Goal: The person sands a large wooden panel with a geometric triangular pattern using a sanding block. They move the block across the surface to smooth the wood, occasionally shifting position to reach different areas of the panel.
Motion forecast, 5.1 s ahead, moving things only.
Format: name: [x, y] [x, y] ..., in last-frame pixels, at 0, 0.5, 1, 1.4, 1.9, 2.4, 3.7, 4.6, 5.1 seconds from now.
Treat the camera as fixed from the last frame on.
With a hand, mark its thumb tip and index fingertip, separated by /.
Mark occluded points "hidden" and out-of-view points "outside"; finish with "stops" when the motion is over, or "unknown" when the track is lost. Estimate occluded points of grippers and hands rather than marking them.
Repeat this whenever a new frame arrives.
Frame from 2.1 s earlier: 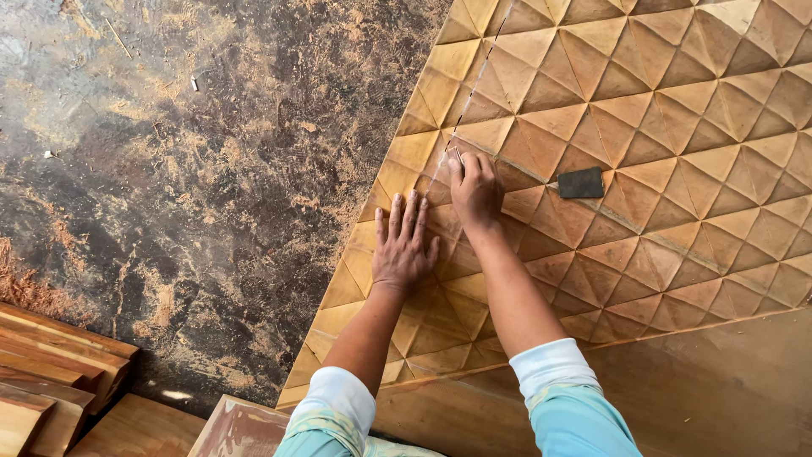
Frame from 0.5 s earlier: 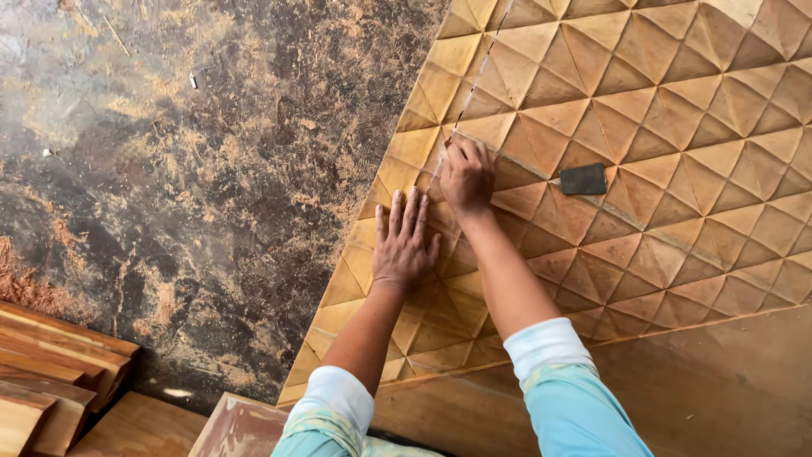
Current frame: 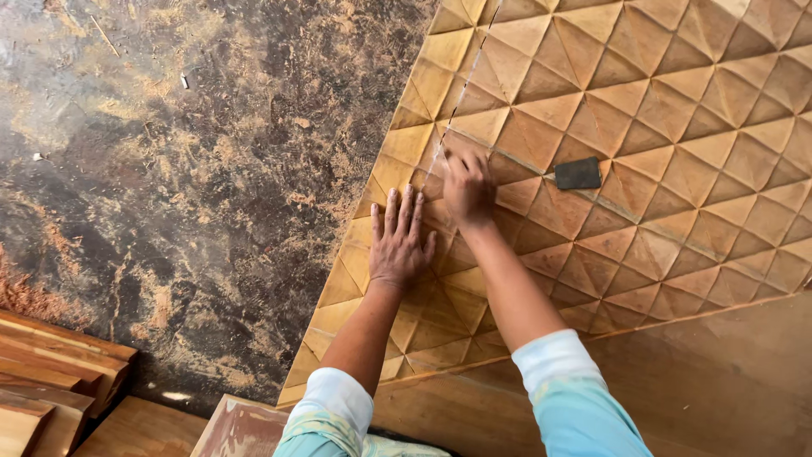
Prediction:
small folded piece of brown sandpaper: [445, 151] [430, 161] [432, 154] [439, 155] hidden hidden hidden hidden hidden
left hand: [433, 237]/[419, 194] [434, 234]/[418, 192] [433, 233]/[419, 193] [429, 233]/[421, 196] [446, 247]/[428, 195] [450, 245]/[435, 195] [410, 274]/[413, 236] [423, 113]/[439, 68] [383, 161]/[429, 132]
right hand: [448, 166]/[453, 169] [432, 166]/[436, 146] [427, 171]/[434, 155] [425, 172]/[437, 154] [412, 180]/[427, 151] [417, 189]/[432, 150] [411, 177]/[427, 151] [426, 171]/[430, 150] [409, 175]/[426, 149]

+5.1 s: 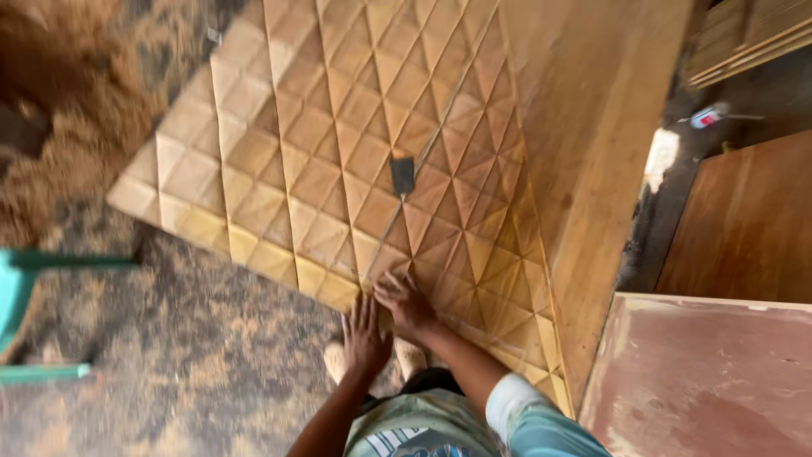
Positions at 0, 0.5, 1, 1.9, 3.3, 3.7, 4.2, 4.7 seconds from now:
left hand: [389, 328]/[369, 293] [377, 342]/[370, 300] [377, 331]/[374, 293] [343, 312]/[377, 280] [339, 314]/[369, 280] stops
right hand: [398, 307]/[380, 294] [392, 312]/[383, 292] [396, 299]/[392, 278] [375, 308]/[386, 285] [362, 303]/[381, 278] [362, 297]/[384, 274] [361, 295]/[379, 275] [367, 294]/[386, 274]

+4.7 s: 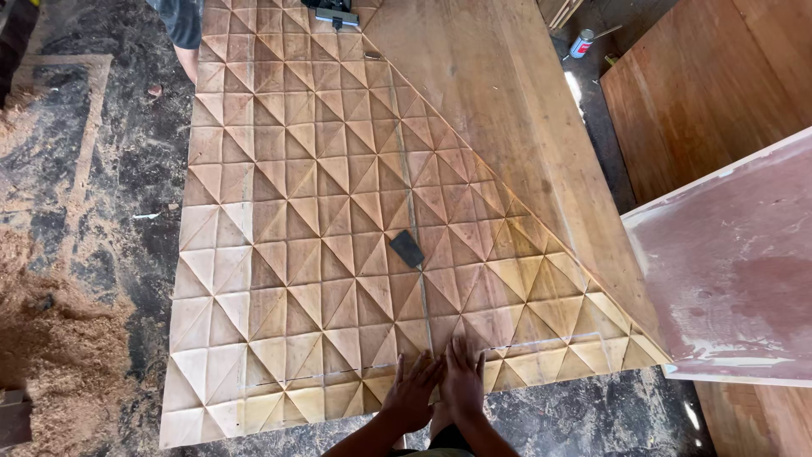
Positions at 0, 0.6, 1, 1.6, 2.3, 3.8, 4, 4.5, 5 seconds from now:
left hand: [433, 406]/[441, 363] [432, 406]/[441, 363] [428, 408]/[439, 367] [417, 404]/[436, 368] [414, 403]/[431, 370] [414, 404]/[435, 368] [416, 402]/[437, 366] [413, 403]/[437, 368] [421, 402]/[437, 366]
right hand: [445, 372]/[450, 344] [447, 373]/[448, 347] [446, 373]/[450, 347] [439, 377]/[443, 352] [440, 370]/[449, 342] [444, 376]/[450, 347] [441, 375]/[446, 348] [446, 375]/[448, 346] [480, 353]/[476, 323]

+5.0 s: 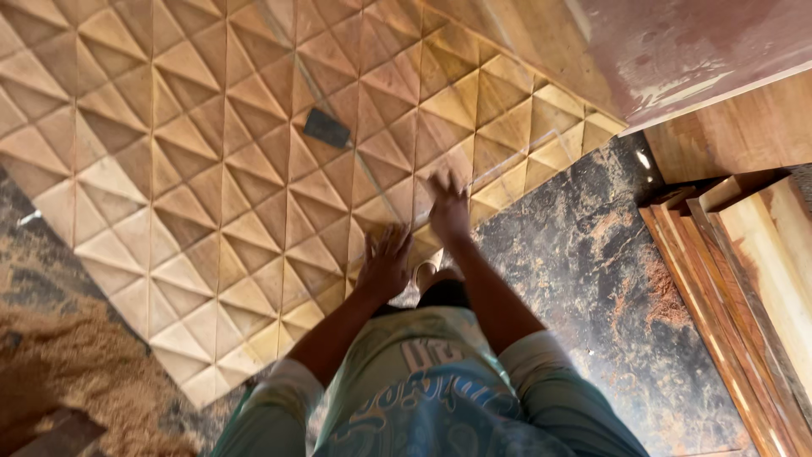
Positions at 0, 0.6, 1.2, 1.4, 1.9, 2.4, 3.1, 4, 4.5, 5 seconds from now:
small folded piece of brown sandpaper: hidden [502, 209] [495, 214] [476, 222] [439, 242] [438, 215] [439, 219] [418, 226] stops
left hand: [407, 271]/[409, 234] [474, 236]/[445, 200] [445, 245]/[412, 222] [455, 259]/[425, 237] [433, 243]/[426, 247] [421, 246]/[417, 244] [448, 255]/[429, 252] [474, 244]/[429, 243] stops
right hand: [444, 204]/[429, 176] [513, 208]/[501, 200] [500, 214]/[488, 210] [482, 224]/[472, 221] [439, 244]/[447, 246] [438, 214]/[443, 209] [425, 220]/[436, 206] [423, 223]/[428, 212] stops

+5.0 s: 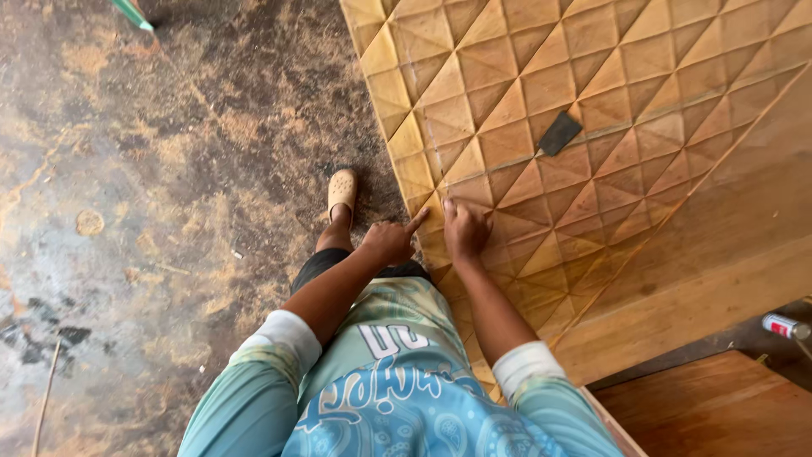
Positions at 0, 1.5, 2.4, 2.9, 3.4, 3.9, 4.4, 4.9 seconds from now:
left hand: [411, 250]/[427, 207] [426, 242]/[438, 208] [418, 253]/[440, 212] stops

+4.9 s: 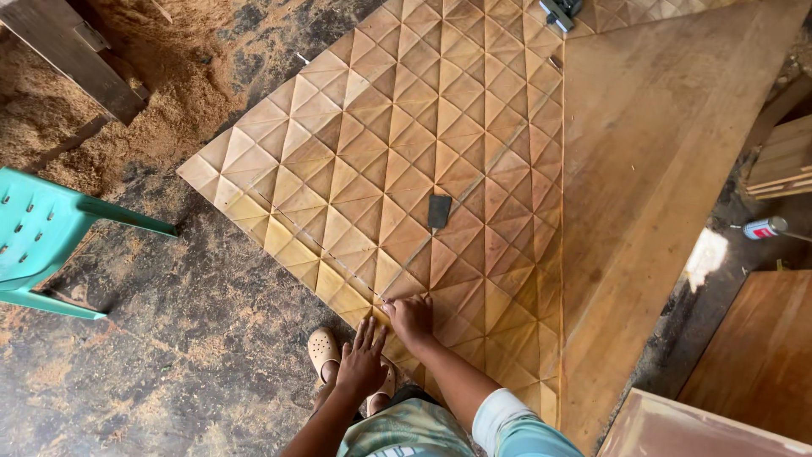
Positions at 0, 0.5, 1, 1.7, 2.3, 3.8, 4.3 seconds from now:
small folded piece of brown sandpaper: [384, 305] [396, 312] [395, 308] [388, 313] [403, 314] [393, 306] [398, 308]
right hand: [392, 309]/[398, 311] [393, 309]/[401, 313] [393, 308]/[401, 310] [391, 309]/[400, 314] [399, 311]/[415, 324] [390, 305]/[398, 307] [392, 305]/[398, 304]

